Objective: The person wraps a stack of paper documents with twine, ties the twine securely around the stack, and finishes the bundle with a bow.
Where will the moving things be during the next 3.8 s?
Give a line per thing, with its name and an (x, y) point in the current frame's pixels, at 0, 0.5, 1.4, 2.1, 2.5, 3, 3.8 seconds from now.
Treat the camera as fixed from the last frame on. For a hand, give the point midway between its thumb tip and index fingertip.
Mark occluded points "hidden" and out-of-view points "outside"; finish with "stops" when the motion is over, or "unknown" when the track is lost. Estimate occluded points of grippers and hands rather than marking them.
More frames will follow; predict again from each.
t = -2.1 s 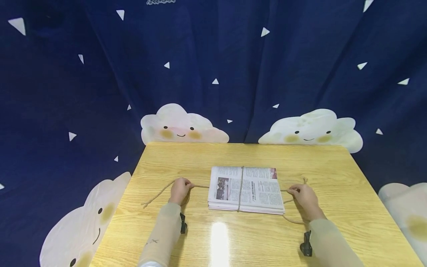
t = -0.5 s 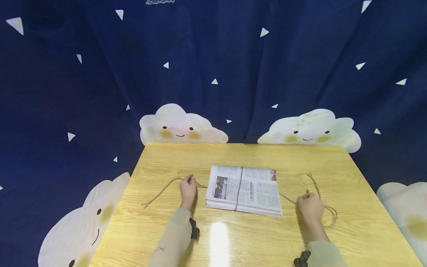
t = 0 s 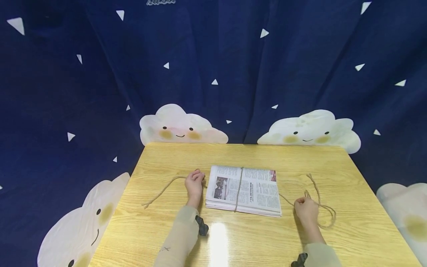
left hand: (204, 172) (211, 169) (248, 183) (230, 183) (217, 187) (219, 190) (218, 191)
right hand: (299, 202) (279, 198) (280, 198) (279, 198) (279, 198) (279, 199) (260, 180)

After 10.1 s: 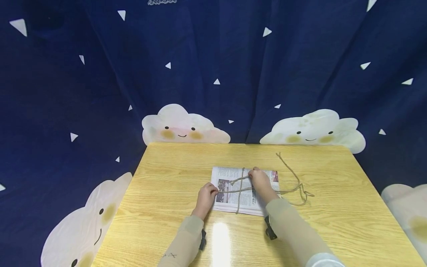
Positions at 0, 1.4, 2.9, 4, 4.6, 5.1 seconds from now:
right hand: (251, 175) (239, 178) (241, 190) (246, 186) (249, 202) (247, 215)

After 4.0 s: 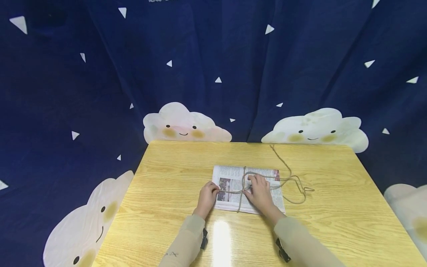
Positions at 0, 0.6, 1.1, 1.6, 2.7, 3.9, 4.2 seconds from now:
left hand: (221, 190) (221, 190) (221, 190) (221, 190) (243, 213) (241, 216) (246, 213)
right hand: (247, 185) (250, 202) (248, 214) (246, 217) (285, 182) (278, 171) (269, 171)

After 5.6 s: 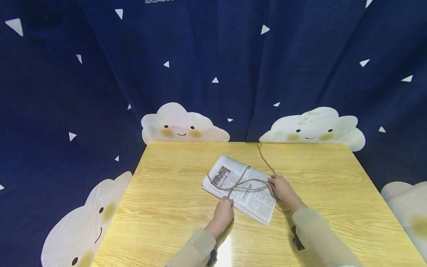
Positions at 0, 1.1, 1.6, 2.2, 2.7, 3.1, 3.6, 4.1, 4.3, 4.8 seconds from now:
length of brown twine: (236, 186) (235, 181) (236, 181) (239, 180) stops
left hand: (232, 204) (222, 184) (219, 180) (201, 181) (198, 182) (222, 180) (223, 182) (216, 179) (207, 176) (197, 179)
right hand: (270, 182) (262, 208) (263, 197) (277, 185) (281, 190) (264, 183) (257, 188) (263, 181) (267, 181) (268, 186)

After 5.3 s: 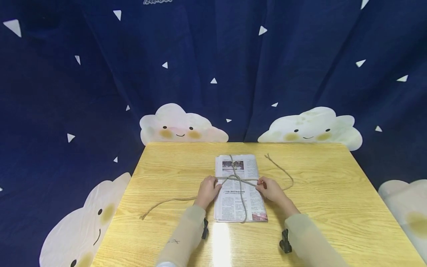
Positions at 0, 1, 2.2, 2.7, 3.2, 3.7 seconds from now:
stack of folded newspapers: (239, 188) (241, 192) (250, 196) stops
length of brown twine: (238, 178) (242, 185) (251, 188) stops
left hand: (220, 182) (218, 185) (230, 188) stops
right hand: (259, 186) (266, 189) (278, 192) (294, 188) (301, 190) (303, 184)

